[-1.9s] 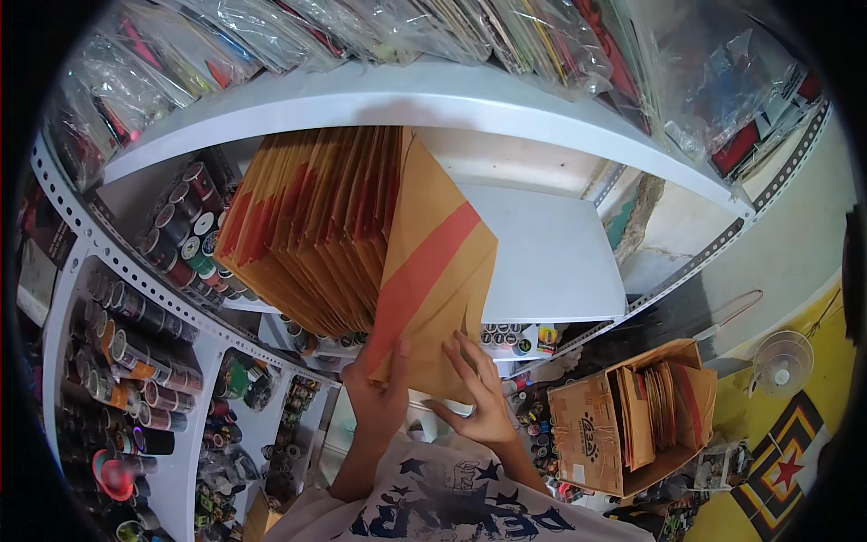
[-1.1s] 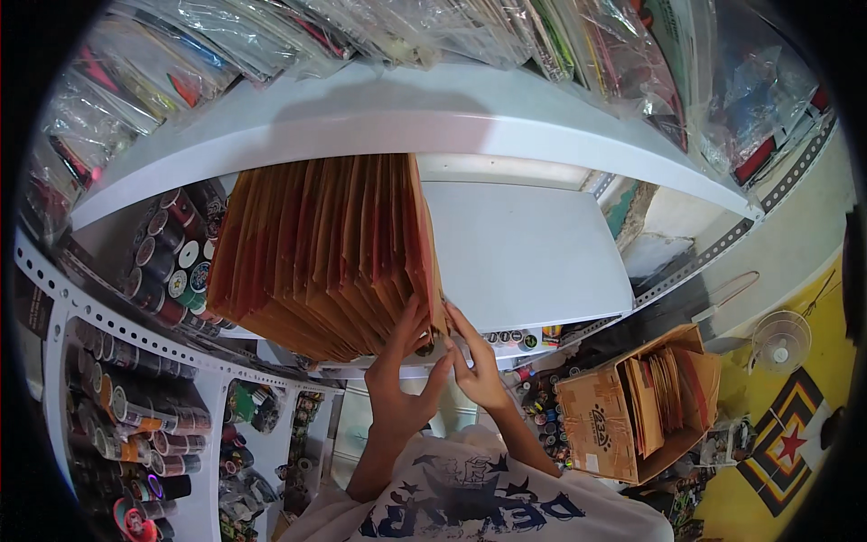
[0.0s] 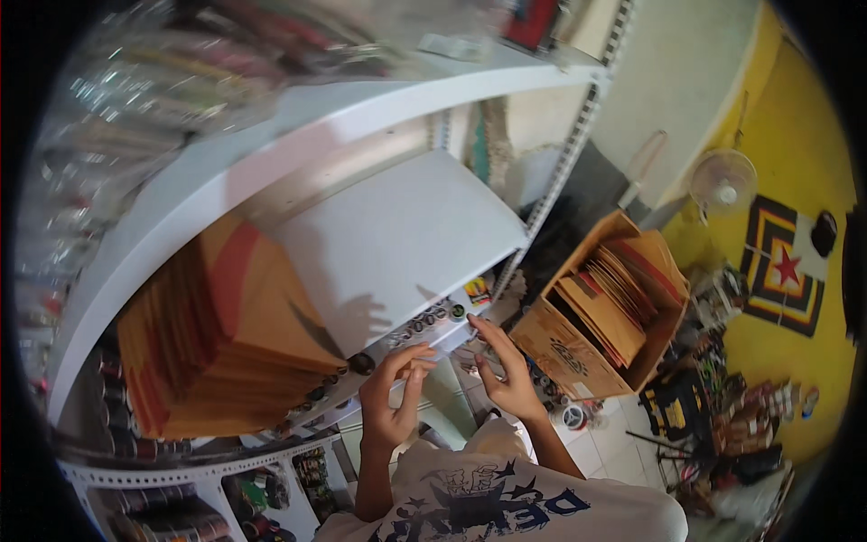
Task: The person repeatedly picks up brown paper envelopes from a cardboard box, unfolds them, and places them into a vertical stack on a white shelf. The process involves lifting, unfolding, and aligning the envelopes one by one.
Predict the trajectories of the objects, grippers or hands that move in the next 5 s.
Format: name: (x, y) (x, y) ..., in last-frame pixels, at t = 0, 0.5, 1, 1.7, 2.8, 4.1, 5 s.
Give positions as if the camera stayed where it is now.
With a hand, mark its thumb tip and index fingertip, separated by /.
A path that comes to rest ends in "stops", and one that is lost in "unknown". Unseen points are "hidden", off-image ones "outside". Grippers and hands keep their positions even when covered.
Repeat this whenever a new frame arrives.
brown paper kite with gray and red blocks: (603, 318) (603, 318) (603, 318) (610, 311) (630, 315) (641, 274) (659, 273)
left hand: (418, 371)/(422, 346) (566, 339)/(579, 324) (596, 350)/(606, 333) (596, 339)/(606, 327) (611, 335)/(619, 327) (598, 244)/(579, 210) (620, 243)/(604, 204)
right hand: (480, 361)/(471, 319) (613, 356)/(625, 324) (622, 382)/(626, 350) (616, 364)/(618, 347) (631, 362)/(636, 345) (696, 330)/(697, 324) (706, 349)/(706, 340)

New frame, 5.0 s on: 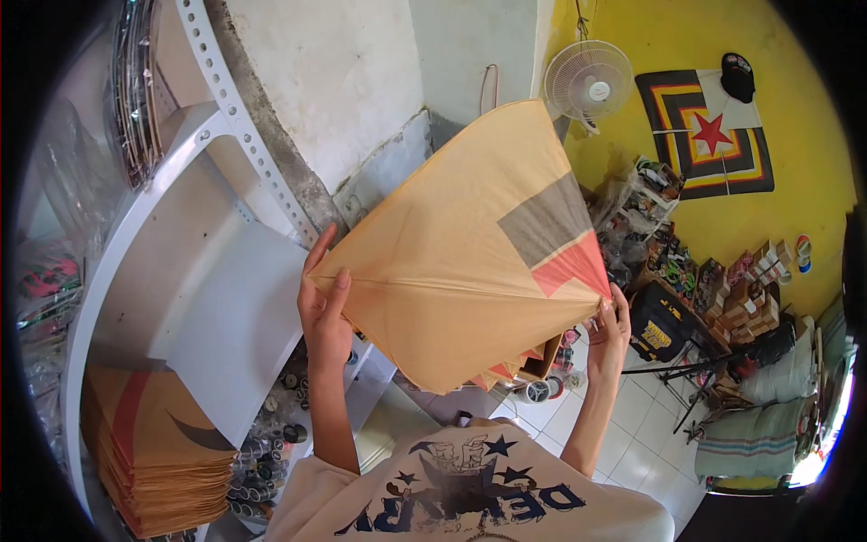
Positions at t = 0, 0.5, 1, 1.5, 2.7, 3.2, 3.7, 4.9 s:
brown paper kite with gray and red blocks: (458, 257) (404, 293) (276, 401) (197, 450) (175, 418) (172, 410) (165, 413) (165, 413)
brown paper kite with red stripe: hidden hidden (443, 344) (443, 344) (443, 344) (443, 344) (443, 344) (487, 308)
left hand: (343, 272)/(325, 230) (286, 323)/(272, 283) (211, 464)/(186, 439) (208, 531)/(182, 524) (209, 491)/(172, 476) (190, 475)/(153, 462) (236, 451)/(214, 424) (467, 337)/(465, 319)
right hand: (608, 301)/(611, 285) (574, 295)/(576, 279) (399, 338)/(393, 330) (271, 523)/(224, 496) (224, 462)/(199, 449) (221, 456)/(185, 442) (289, 428)/(264, 401) (512, 357)/(513, 337)

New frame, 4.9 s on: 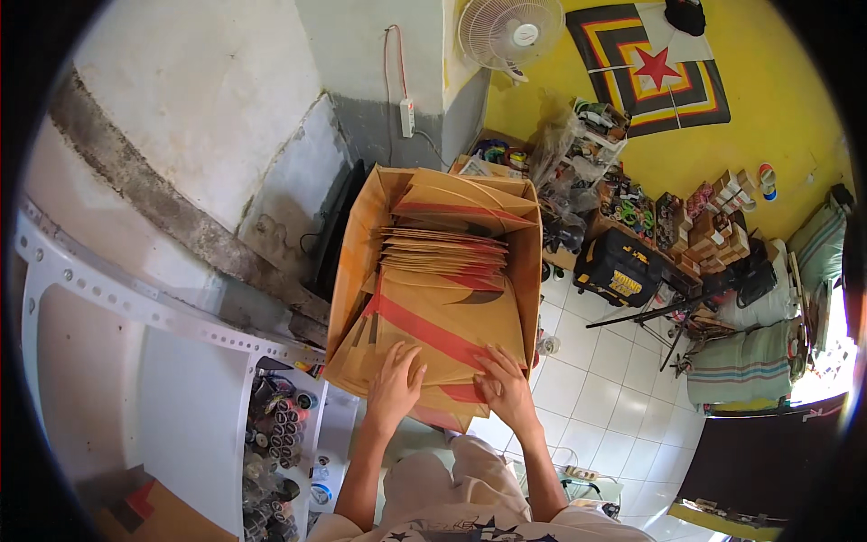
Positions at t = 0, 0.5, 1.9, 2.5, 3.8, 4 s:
brown paper kite with red stripe: (440, 332) (440, 333) (301, 354) (367, 370) (255, 455) (233, 491)
left hand: (425, 370)/(417, 347) (435, 372)/(443, 349) (355, 448)/(284, 404) (275, 462)/(260, 420) outside/(219, 526) outside
right hand: (482, 380)/(478, 358) (477, 383)/(471, 359) (366, 456)/(327, 441) (523, 310)/(529, 278) (377, 360)/(367, 339) (337, 402)/(332, 360)

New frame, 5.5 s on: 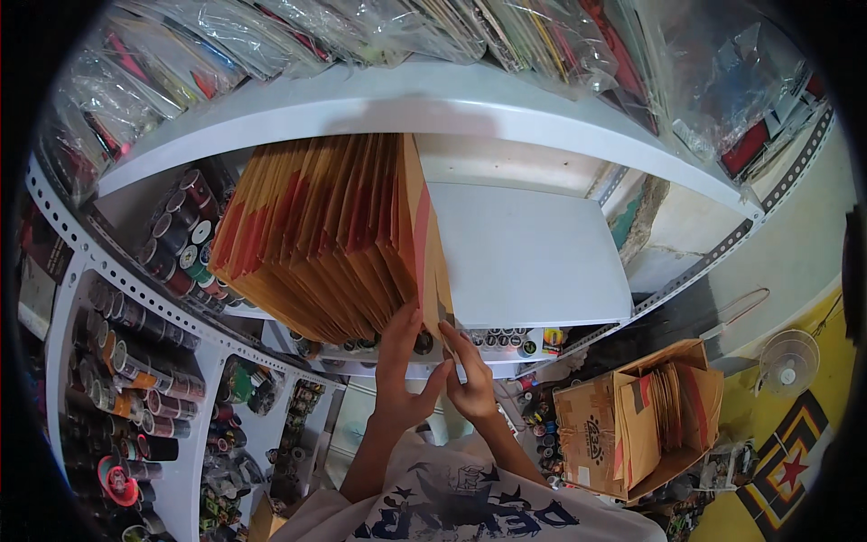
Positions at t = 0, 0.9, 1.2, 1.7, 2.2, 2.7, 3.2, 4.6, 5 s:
brown paper kite with red stripe: (425, 244) (421, 218) stops
brown paper kite with gray and red blocks: (639, 427) (639, 427) (639, 427) (639, 427) (639, 427) (644, 422) (655, 420) (715, 397) (722, 391)
left hand: (441, 362)/(410, 307) (429, 341)/(423, 305) (488, 362)/(504, 340) (624, 419)/(641, 412) (626, 431)/(637, 423) (623, 435)/(633, 427) (642, 436)/(651, 429) (687, 453)/(713, 398) (679, 394)/(682, 377)
right hand: (448, 359)/(446, 324) (468, 339)/(467, 306) (545, 372)/(556, 339) (636, 443)/(656, 425) (631, 474)/(646, 462) (626, 478)/(638, 459) (630, 474)/(639, 465) (688, 459)/(706, 445) (692, 446)/(712, 427)

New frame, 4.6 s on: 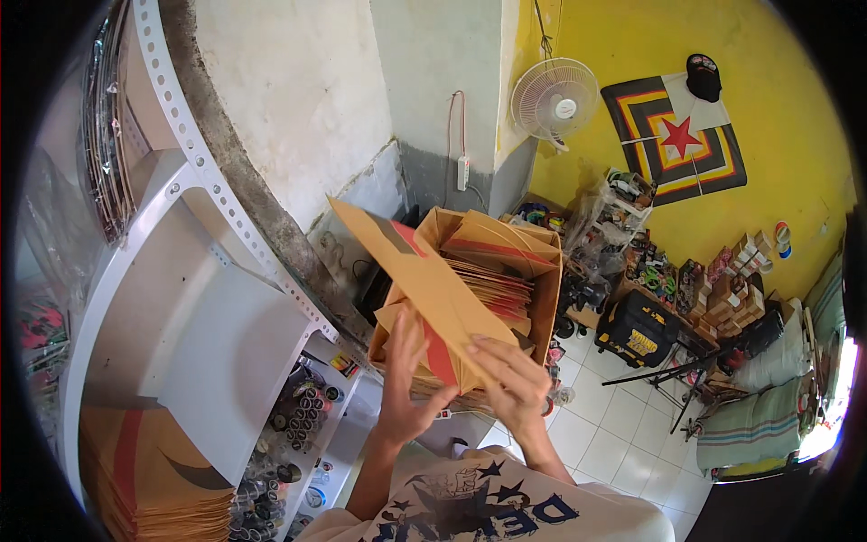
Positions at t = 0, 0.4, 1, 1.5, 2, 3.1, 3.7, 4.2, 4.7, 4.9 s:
brown paper kite with gray and red blocks: (427, 291) (433, 272) (467, 293) (464, 292) (461, 304) (281, 404) (187, 486) (182, 476) (157, 475) (155, 470)
left hand: (454, 384)/(403, 316) (371, 354)/(366, 329) (343, 336)/(341, 313) (335, 332)/(339, 306) (324, 328)/(336, 298) (190, 488)/(189, 453) outside outside/(184, 540) (198, 537)/(162, 523) (193, 534)/(161, 516)
right hand: (480, 369)/(468, 348) (454, 368)/(438, 339) (624, 311)/(632, 290) (624, 310)/(618, 290) (612, 314)/(606, 308) (439, 337)/(429, 334) (275, 498)/(248, 485) (276, 536)/(235, 518) (247, 519)/(216, 509) (235, 508)/(209, 496)

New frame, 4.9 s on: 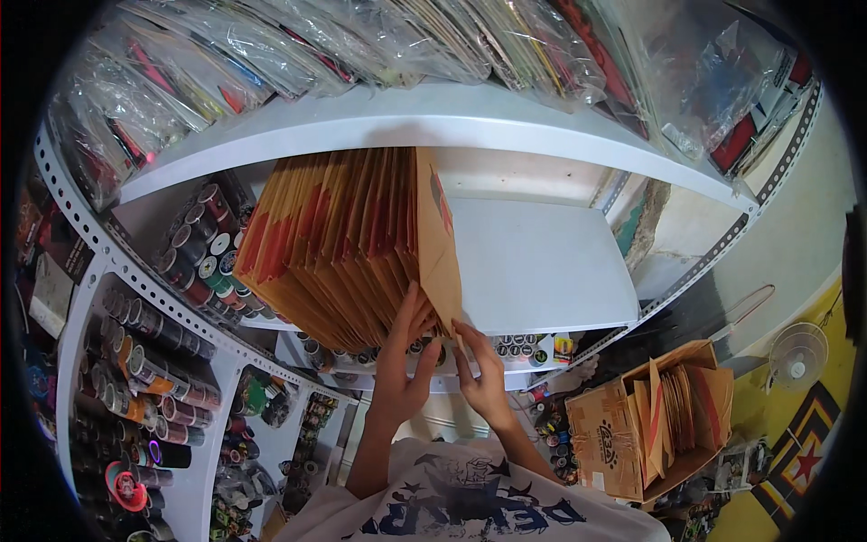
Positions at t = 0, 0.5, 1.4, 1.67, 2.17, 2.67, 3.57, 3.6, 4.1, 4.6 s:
brown paper kite with red stripe: (656, 417) (656, 417) (656, 417) (656, 417) (656, 417) (656, 417) (665, 420) (669, 420) (701, 418) (742, 404)
left hand: (437, 339)/(411, 282) (436, 327)/(425, 283) (454, 333)/(453, 296) (511, 343)/(519, 310) (645, 394)/(668, 372) (656, 426)/(669, 417) (663, 435)/(668, 433) (667, 434)/(672, 432) (703, 428)/(708, 425) (711, 398)/(710, 352)
right hand: (458, 354)/(457, 322) (458, 344)/(451, 290) (486, 337)/(488, 289) (537, 353)/(548, 313) (658, 429)/(678, 405) (651, 482)/(669, 457) (647, 473)/(656, 458) (651, 473)/(660, 458) (698, 475)/(709, 460) (709, 473)/(724, 458)

